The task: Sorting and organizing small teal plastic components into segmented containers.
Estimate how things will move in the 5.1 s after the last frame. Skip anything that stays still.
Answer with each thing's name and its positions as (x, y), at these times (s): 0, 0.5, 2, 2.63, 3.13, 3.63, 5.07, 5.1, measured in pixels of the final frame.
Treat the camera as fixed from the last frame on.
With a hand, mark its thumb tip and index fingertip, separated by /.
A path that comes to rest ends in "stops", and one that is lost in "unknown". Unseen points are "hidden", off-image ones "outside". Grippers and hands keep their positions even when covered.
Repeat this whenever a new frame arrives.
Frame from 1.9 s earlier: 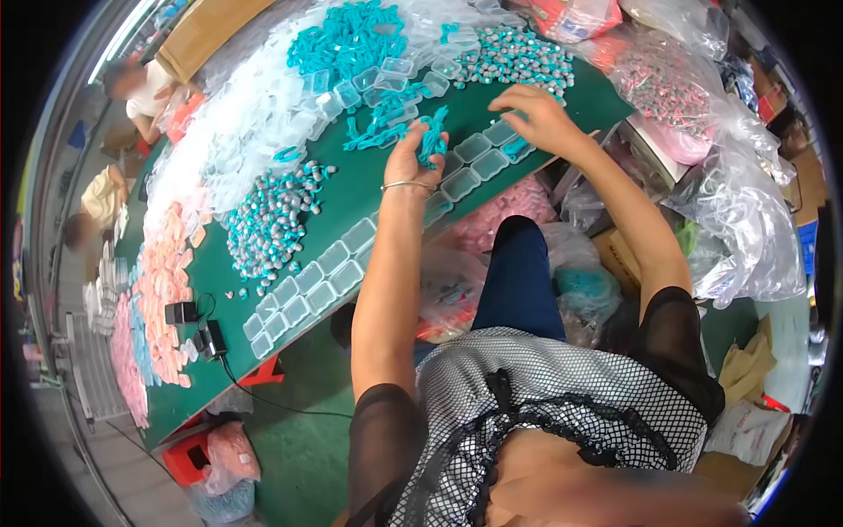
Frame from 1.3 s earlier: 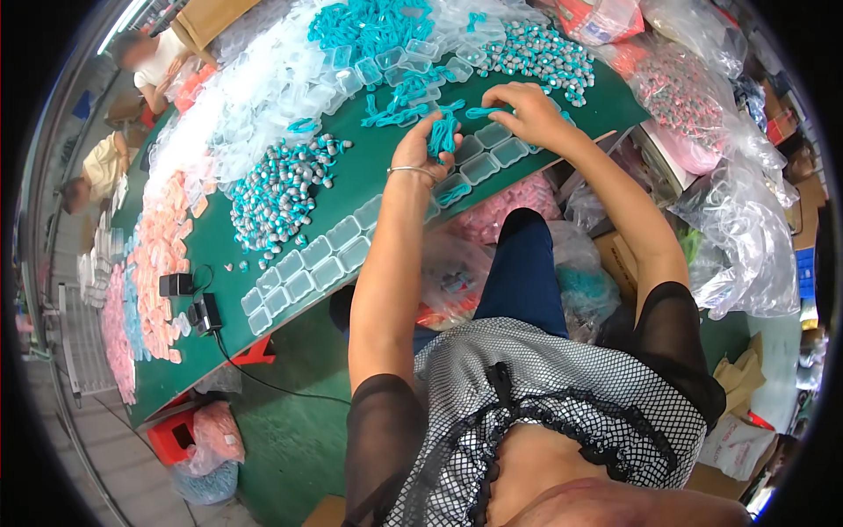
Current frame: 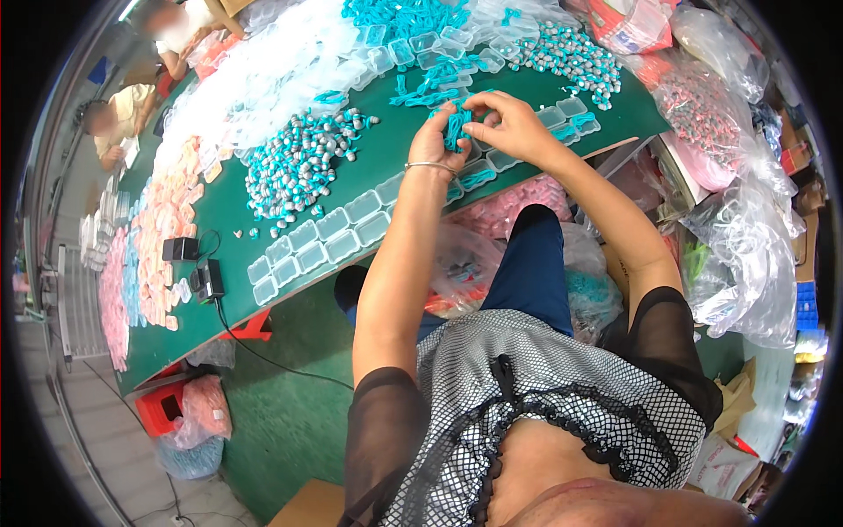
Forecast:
bunch of teal cords: (456, 126) (443, 128) (345, 198) (351, 215) (351, 218) (323, 230) (285, 251) (282, 251)
coiled teal cord: hidden hidden hidden hidden (346, 210) (371, 220) hidden hidden
left hand: (450, 103)/(455, 104) (433, 104)/(436, 100) (325, 173)/(334, 167) (338, 192)/(348, 179) (333, 194)/(346, 185) (314, 219)/(320, 200) (294, 247)/(285, 227) (293, 247)/(285, 228)
right hand: (469, 130)/(466, 107) (512, 138)/(500, 122) (411, 191)/(406, 185) (413, 203)/(406, 197) (358, 205)/(330, 190) (391, 214)/(381, 207) (309, 241)/(294, 238) (307, 242)/(294, 240)

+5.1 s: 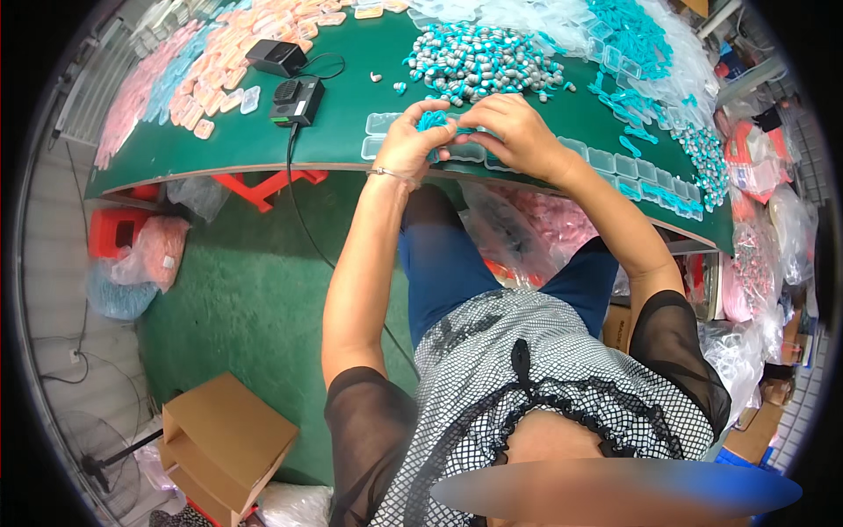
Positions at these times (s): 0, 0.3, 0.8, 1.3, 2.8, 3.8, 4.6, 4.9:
bunch of teal cords: (432, 123) (429, 121) (398, 123) (406, 137) (336, 146) hidden hidden hidden
left hand: (455, 127)/(447, 105) (452, 122)/(446, 107) (408, 121)/(412, 104) (420, 115)/(421, 104) (330, 119)/(335, 108) (449, 94)/(447, 79) (554, 82)/(550, 82) (565, 105)/(564, 108)
right hand: (476, 133)/(469, 121) (473, 137)/(467, 128) (478, 149)/(474, 146) (430, 130)/(413, 118) (392, 135)/(390, 120) (444, 139)/(439, 123) (683, 164)/(678, 160) (690, 166)/(689, 162)

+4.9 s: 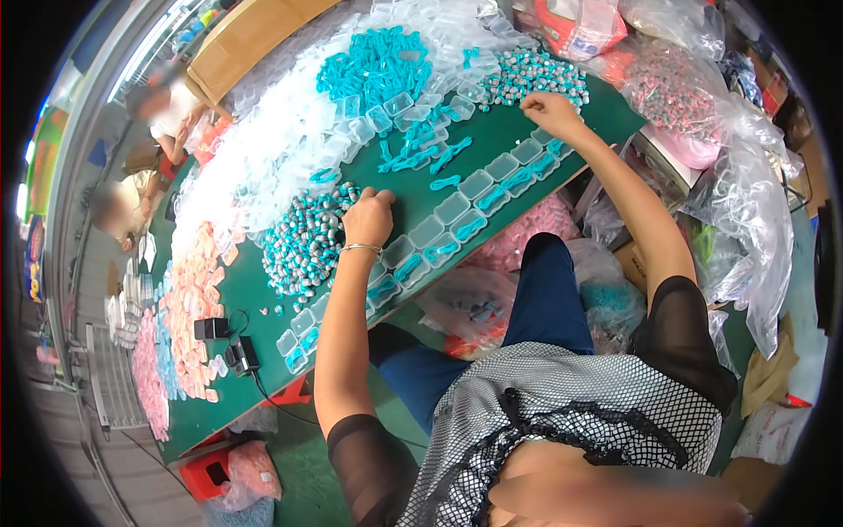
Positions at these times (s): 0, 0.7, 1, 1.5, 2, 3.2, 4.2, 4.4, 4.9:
grey and teal earplug: hidden hidden hidden (491, 152) (488, 146) (561, 144) stops
left hand: (384, 201)/(387, 201) (384, 199)/(380, 191) (385, 194)/(380, 188) (386, 205)/(382, 201) (385, 204)/(381, 202) (546, 162)/(543, 156) (551, 149)/(551, 146) stops
right hand: (525, 109)/(523, 106) (510, 90)/(510, 64) (504, 103)/(499, 81) (492, 134)/(482, 118) (494, 150)/(490, 145) (567, 149)/(565, 139) stops

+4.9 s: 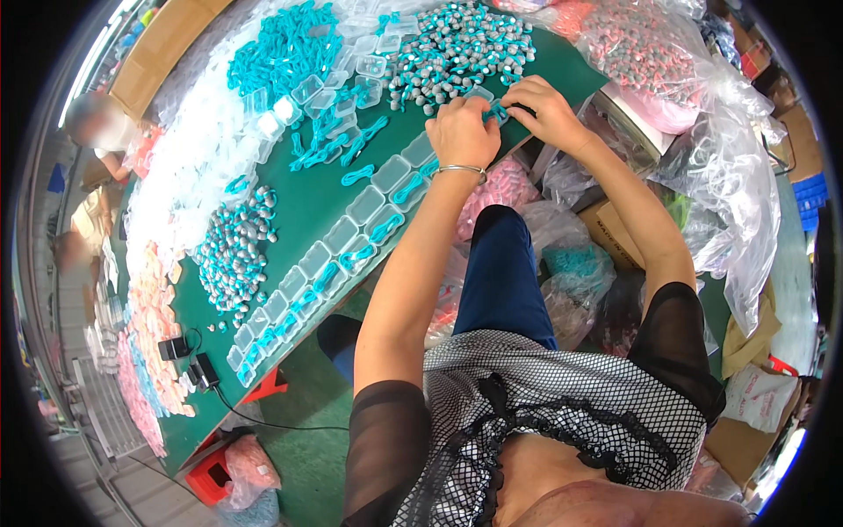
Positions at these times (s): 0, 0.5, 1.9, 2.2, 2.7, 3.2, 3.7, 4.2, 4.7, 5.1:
grey and teal earplug: hidden hidden hidden hidden hidden hidden (507, 84) (517, 85) (520, 80) (530, 73)
left hand: (490, 120)/(486, 111) (487, 119)/(487, 118) (492, 121)/(485, 116) (490, 117)/(486, 110) (439, 108)/(441, 104) (419, 116)/(417, 108) (334, 186)/(332, 176) (349, 205)/(347, 191) (267, 265)/(264, 258) (274, 225)/(276, 222)
right hand: (512, 110)/(509, 102) (512, 111)/(509, 104) (511, 108)/(507, 99) (511, 109)/(505, 101) (519, 83)/(512, 75) (517, 85)/(509, 74) (517, 89)/(507, 77) (524, 92)/(518, 79) (522, 82)/(522, 73) (525, 79)/(527, 71)

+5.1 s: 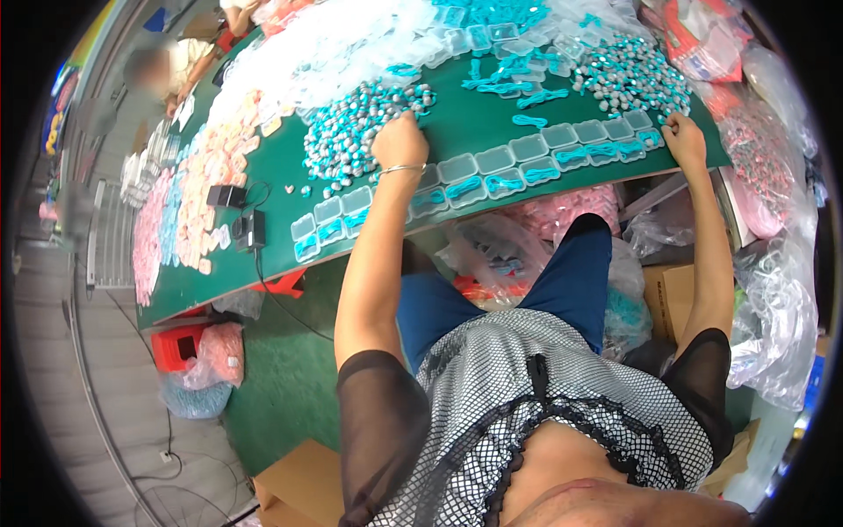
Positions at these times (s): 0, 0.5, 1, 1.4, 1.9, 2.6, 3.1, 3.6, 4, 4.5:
grey and teal earplug: (669, 123) (661, 129) (632, 143) (622, 145) (625, 145) (625, 145) hidden hidden hidden hidden
grey and teal earplug: (414, 116) (481, 118) (607, 146) (611, 147) (616, 149) (616, 149) hidden hidden hidden hidden
grey and teal earplug: hidden hidden hidden hidden hidden (655, 118) (654, 116) (620, 146) (593, 153) (596, 151)
left hand: (408, 128)/(409, 128) (485, 124)/(481, 122) (616, 146)/(615, 140) (611, 150)/(612, 147) (614, 150)/(610, 143) (396, 129)/(400, 125) (386, 127)/(387, 127) (583, 153)/(580, 145) (581, 157)/(582, 154) (584, 156)/(582, 156)
right hand: (665, 125)/(668, 120) (662, 132)/(659, 125) (639, 150)/(641, 141) (632, 152)/(633, 146) (651, 137)/(650, 134) (658, 122)/(659, 115) (657, 123)/(659, 110) (631, 150)/(632, 143) (604, 160)/(606, 156) (608, 160)/(608, 153)

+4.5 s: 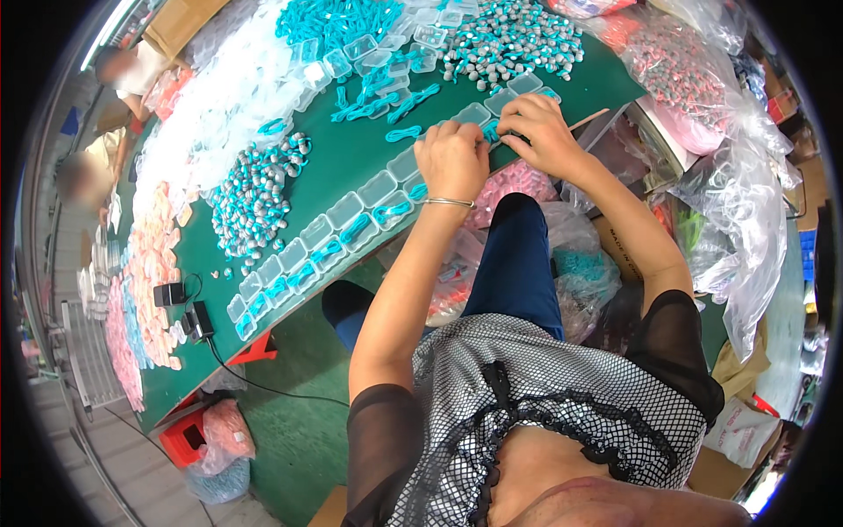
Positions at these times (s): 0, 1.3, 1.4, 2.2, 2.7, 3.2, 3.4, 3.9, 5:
grey and teal earplug: (498, 132) hidden hidden (530, 118) hidden hidden hidden hidden hidden
grey and teal earplug: hidden (579, 72) (579, 73) (569, 80) (520, 115) (510, 115) (497, 128) (466, 152) (461, 149)
left hand: (481, 144)/(479, 145) (482, 140)/(481, 138) (487, 140)/(487, 136) (291, 166)/(292, 163) (283, 161)/(291, 151) (308, 165)/(309, 160) (399, 158)/(398, 152) (450, 167)/(446, 160) (453, 162)/(452, 155)
right hand: (509, 139)/(507, 132) (577, 75)/(575, 67) (581, 75)/(580, 67) (575, 77)/(564, 72) (527, 117)/(511, 103) (516, 120)/(509, 110) (505, 131)/(502, 123) (477, 155)/(474, 149) (473, 150)/(470, 146)

